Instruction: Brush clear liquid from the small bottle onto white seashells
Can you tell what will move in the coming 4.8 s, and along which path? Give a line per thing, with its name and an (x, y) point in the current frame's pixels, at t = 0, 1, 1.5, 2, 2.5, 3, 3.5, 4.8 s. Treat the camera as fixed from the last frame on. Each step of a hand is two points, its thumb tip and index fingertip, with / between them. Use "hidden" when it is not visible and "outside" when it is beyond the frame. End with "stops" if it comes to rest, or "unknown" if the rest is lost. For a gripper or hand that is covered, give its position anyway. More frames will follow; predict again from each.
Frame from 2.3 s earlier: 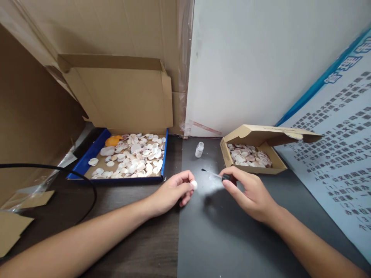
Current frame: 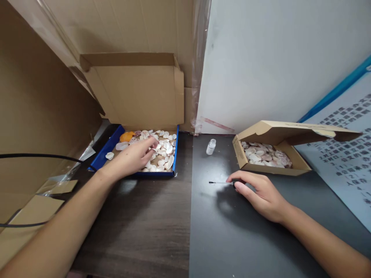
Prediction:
left hand: (153, 150)/(155, 152) (211, 176)/(209, 187) (217, 183)/(205, 182) (213, 184)/(207, 182) (216, 181)/(210, 184) (215, 186)/(208, 184) (218, 184)/(209, 187) (213, 179)/(207, 176)
right hand: (235, 182)/(228, 185) (233, 187)/(231, 185) (231, 186)/(227, 186) (229, 188)/(226, 186) (233, 183)/(234, 184) (232, 187)/(230, 189) (233, 183)/(234, 186) (234, 185)/(233, 178)

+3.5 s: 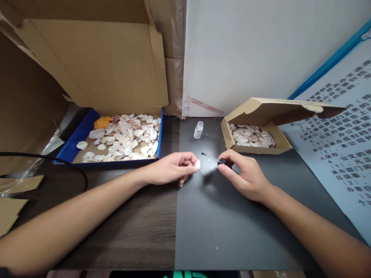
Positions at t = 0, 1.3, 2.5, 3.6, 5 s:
left hand: (203, 168)/(195, 171) (198, 163)/(193, 161) (198, 164)/(193, 162) (197, 164)/(194, 162) (201, 164)/(194, 166)
right hand: (218, 166)/(220, 169) (219, 168)/(219, 161) (218, 168)/(218, 162) (218, 168)/(218, 162) (220, 166)/(220, 160)

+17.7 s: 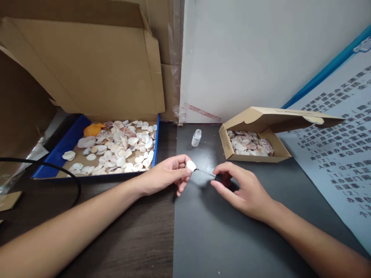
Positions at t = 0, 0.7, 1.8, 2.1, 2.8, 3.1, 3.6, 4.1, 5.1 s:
small white seashell: (191, 166) (192, 169) (195, 174) stops
left hand: (198, 171)/(190, 171) (200, 177)/(192, 174) (201, 178)/(192, 180) (202, 179)/(192, 181) (201, 179)/(192, 182) (201, 179)/(192, 181) stops

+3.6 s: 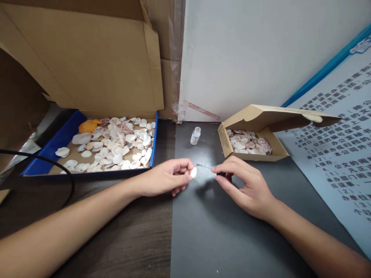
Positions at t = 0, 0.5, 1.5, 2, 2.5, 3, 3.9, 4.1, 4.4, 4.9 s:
right hand: (219, 179)/(213, 175) (219, 178)/(212, 175) (219, 174)/(213, 170) (217, 179)/(212, 175) (219, 177)/(215, 173) (217, 179)/(212, 174) (218, 180)/(213, 176) (219, 177)/(214, 172) (219, 175)/(220, 168) (219, 177)/(220, 172)

